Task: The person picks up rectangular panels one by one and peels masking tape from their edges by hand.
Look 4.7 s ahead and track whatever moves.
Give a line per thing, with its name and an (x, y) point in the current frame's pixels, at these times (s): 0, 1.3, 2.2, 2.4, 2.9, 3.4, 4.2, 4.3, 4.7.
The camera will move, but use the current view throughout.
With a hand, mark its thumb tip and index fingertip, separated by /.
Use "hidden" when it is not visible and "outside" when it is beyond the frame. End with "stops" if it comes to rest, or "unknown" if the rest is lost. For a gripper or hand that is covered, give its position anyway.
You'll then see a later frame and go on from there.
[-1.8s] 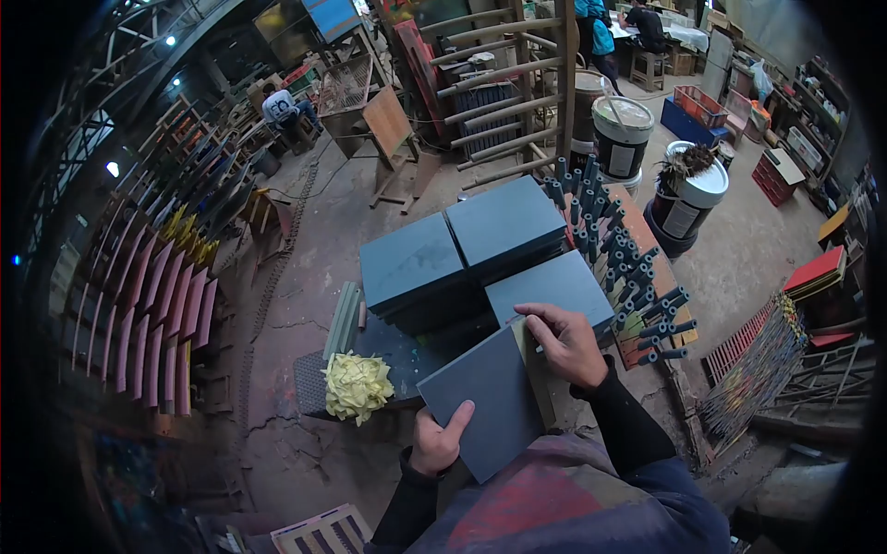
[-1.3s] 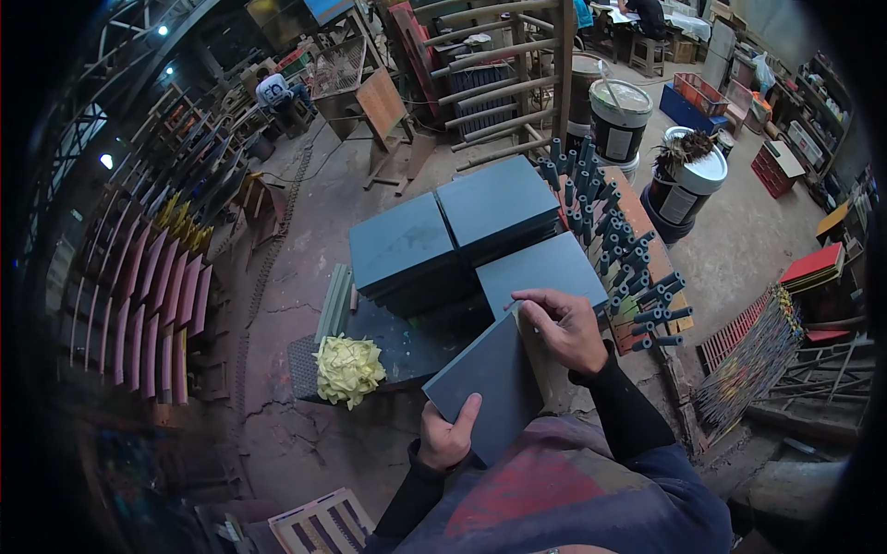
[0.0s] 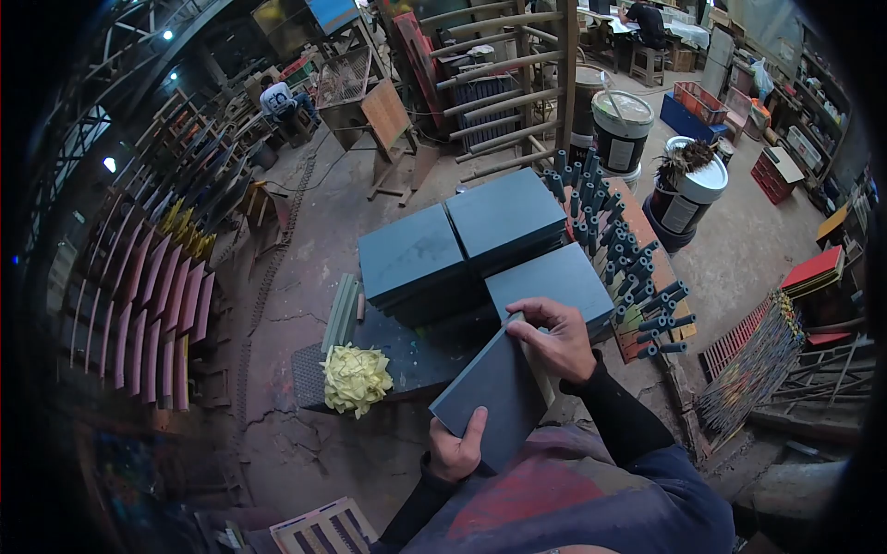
dark gray rectangular panel: (493, 393) (447, 396) (426, 405) (419, 406) (393, 410) (359, 416) (302, 431) (302, 433) (305, 457)
yellow masking tape strip: (538, 371) (470, 365) (446, 370) (439, 365) (417, 365) (403, 375) (397, 390) (392, 393) (383, 412)
left hand: (478, 409)/(479, 394) (446, 426)/(445, 424) (419, 431)/(413, 415) (412, 433)/(404, 417) (376, 431)/(370, 416) (333, 437)/(325, 420) (265, 455)/(261, 439) (264, 455)/(262, 440) (270, 473)/(272, 464)
right hand: (516, 323)/(509, 314) (454, 330)/(450, 323) (426, 341)/(424, 334) (427, 335)/(421, 333) (429, 342)/(418, 339) (437, 351)/(432, 354) (459, 356)/(452, 364) (457, 360)/(450, 368) (441, 379)/(437, 385)

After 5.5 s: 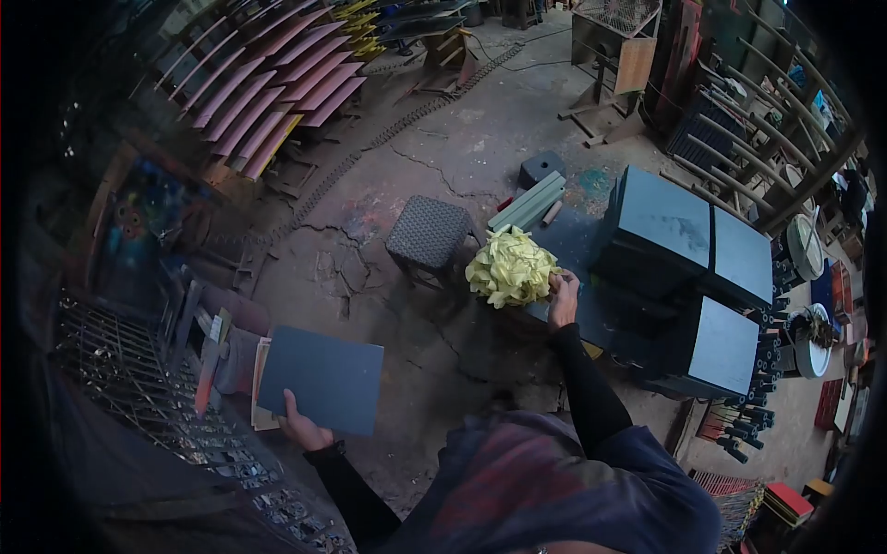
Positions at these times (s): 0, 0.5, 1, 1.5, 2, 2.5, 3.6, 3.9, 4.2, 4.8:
dark gray rectangular panel: (322, 381) (411, 342) (538, 355) (610, 373) (640, 388) (654, 393) (663, 397) (668, 403) (698, 426) (702, 431)
left hand: (285, 391)/(284, 382) (360, 344)/(358, 328) (494, 349)/(496, 333) (578, 358)/(578, 343) (599, 367)/(598, 350) (612, 376)/(614, 357) (621, 371)/(622, 355) (645, 389)/(644, 367) (698, 410)/(699, 374) (697, 390)/(698, 371)
right hand: (557, 277)/(560, 269) (590, 296)/(595, 283) (602, 391)/(599, 374) (667, 406)/(654, 406) (694, 418)/(677, 426) (694, 445)/(685, 434) (702, 436)/(694, 439) (693, 450)/(690, 427) (709, 430)/(706, 419) (711, 436)/(709, 427)

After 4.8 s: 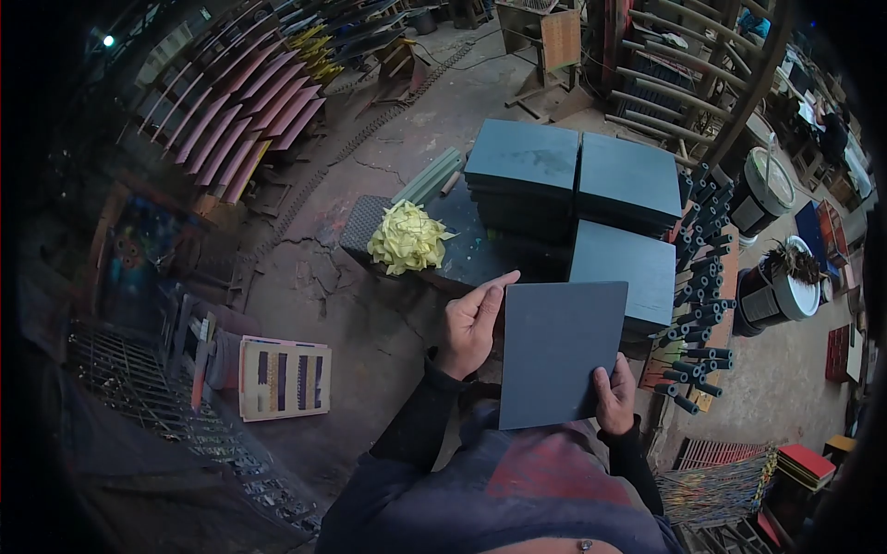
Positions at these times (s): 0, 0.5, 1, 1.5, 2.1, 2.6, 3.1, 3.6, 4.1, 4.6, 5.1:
dark gray rectangular panel: (560, 353) (557, 357) (563, 368) (555, 371) (560, 370) (586, 341) (648, 304) (650, 308) (626, 310) (553, 345) (520, 176)
left hand: (505, 291)/(511, 274) (507, 289)/(514, 290) (543, 337)/(547, 281) (526, 291)/(540, 290) (529, 293)/(540, 288) (553, 306)/(555, 285) (573, 356)/(584, 350) (601, 372)/(603, 364) (567, 384)/(574, 356) (479, 299)/(495, 297) (444, 199)/(448, 180)
right hand: (597, 368)/(595, 358) (593, 372)/(591, 362) (590, 368)/(575, 356) (580, 372)/(561, 360) (588, 370)/(571, 356) (625, 360)/(618, 356) (684, 343)/(673, 328) (672, 364)/(665, 343) (685, 362)/(681, 349) (645, 351)/(631, 314) (577, 198)/(588, 182)

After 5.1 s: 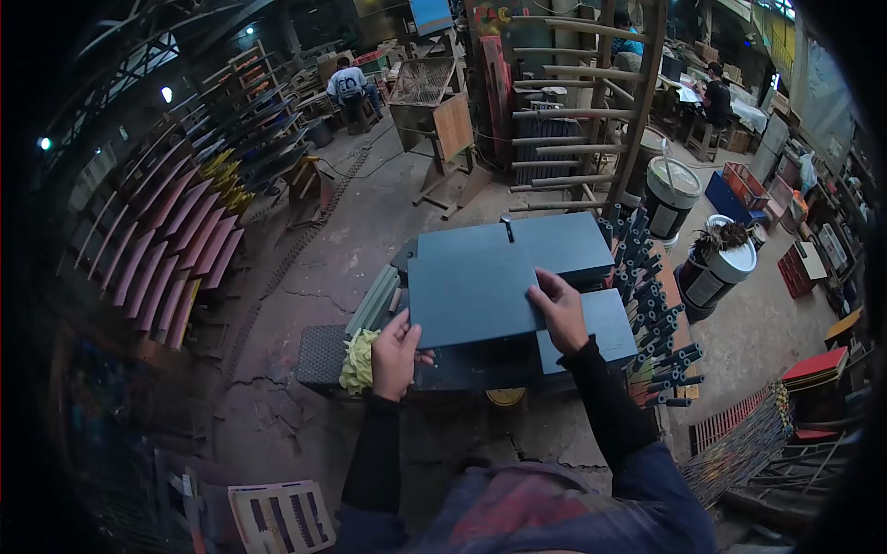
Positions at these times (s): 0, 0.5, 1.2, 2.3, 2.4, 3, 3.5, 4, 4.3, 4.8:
dark gray rectangular panel: (473, 284) (466, 262) (466, 256) stops
stack of dark gray panels: (596, 337) (596, 337) (596, 337) (587, 336) (589, 336) (580, 338) (587, 331) (602, 322) (596, 322) (602, 316)
dark gray panel with taped edges: (595, 330) (595, 330) (595, 330) (600, 325) (602, 326) (585, 333) (599, 328) (619, 342) (612, 348) (623, 344)
left hand: (416, 326)/(412, 307) (447, 301)/(418, 265) (440, 291)/(417, 265) (567, 368)/(553, 348) (560, 367)/(540, 345) (554, 338)/(543, 345) (563, 342)/(530, 333) (571, 355)/(539, 307) stops
right hand: (531, 289)/(533, 270) (570, 315)/(569, 310) (613, 361)/(634, 340) (615, 359)/(633, 333) (616, 358)/(631, 334) (609, 330)/(618, 325) (615, 336)/(627, 321) (625, 340)/(637, 290) (619, 335)/(628, 295) (628, 340)/(644, 289)

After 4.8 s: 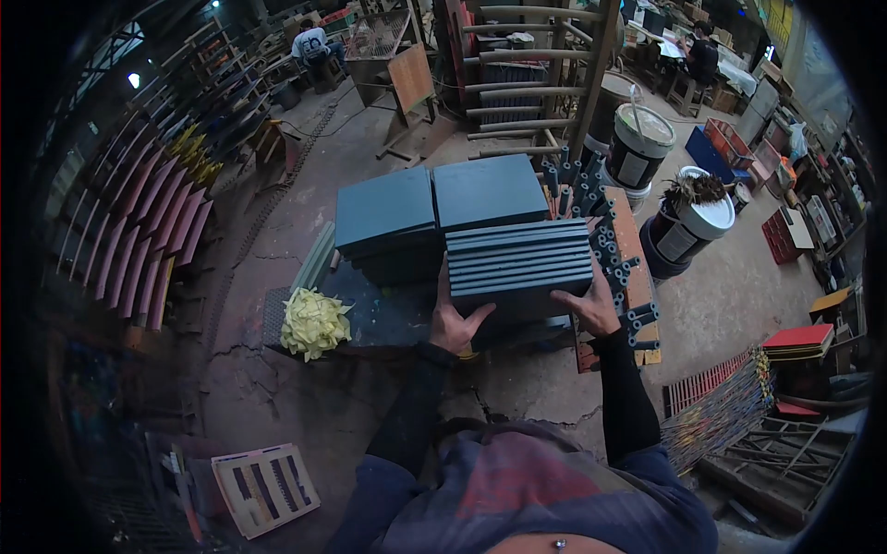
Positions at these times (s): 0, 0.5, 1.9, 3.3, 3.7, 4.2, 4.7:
stack of dark gray panels: (520, 269) (513, 273) (514, 303) stops
dark gray panel with taped edges: (523, 303) (514, 303) (514, 293) (395, 426) (362, 465) (335, 485) (323, 479)
yellow masking tape border: hidden hidden hidden (362, 435) (341, 464) (320, 483) (319, 483)
left hand: (489, 310)/(448, 261) (493, 302)/(449, 252) (488, 282)/(464, 287) (351, 406)/(368, 357) (349, 443)/(360, 415) (332, 460)/(337, 441) (332, 459)/(331, 438)
right hand: (551, 297)/(576, 238) (540, 292)/(563, 242) (546, 258)/(562, 257) (403, 406)/(390, 384) (326, 429)/(320, 404) (303, 444)/(301, 429) (299, 458)/(294, 431)

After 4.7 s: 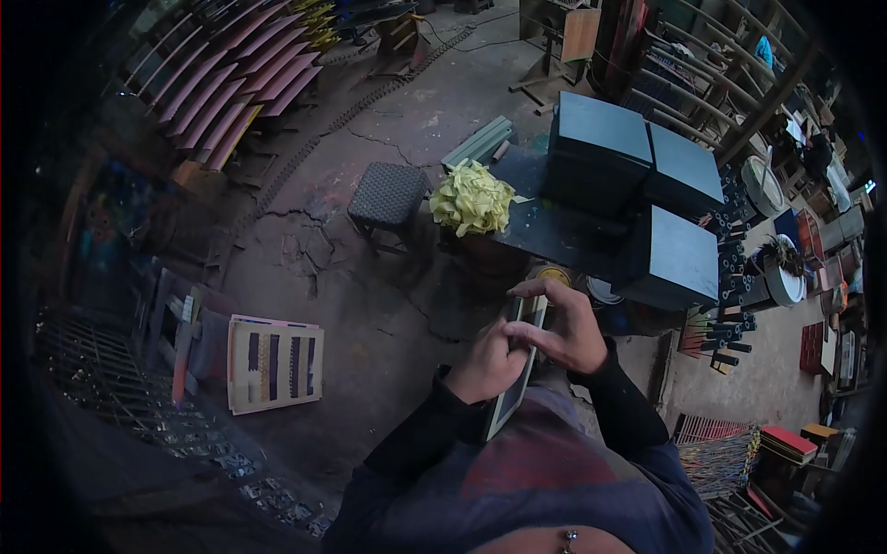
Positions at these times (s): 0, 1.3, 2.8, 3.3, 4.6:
dark gray panel with taped edges: (516, 366) (487, 374) (466, 356) (473, 371) (471, 374)
yellow masking tape border: (503, 371) (464, 379) (465, 359) (464, 376) (459, 349)
left hand: (526, 343)/(527, 319) (483, 352)/(491, 333) (480, 341)/(468, 295) (481, 351)/(478, 309) (467, 357)/(465, 311)
right hand: (511, 330)/(519, 294) (482, 323)/(474, 306) (471, 328)/(478, 314) (475, 335)/(481, 316) (474, 334)/(480, 328)

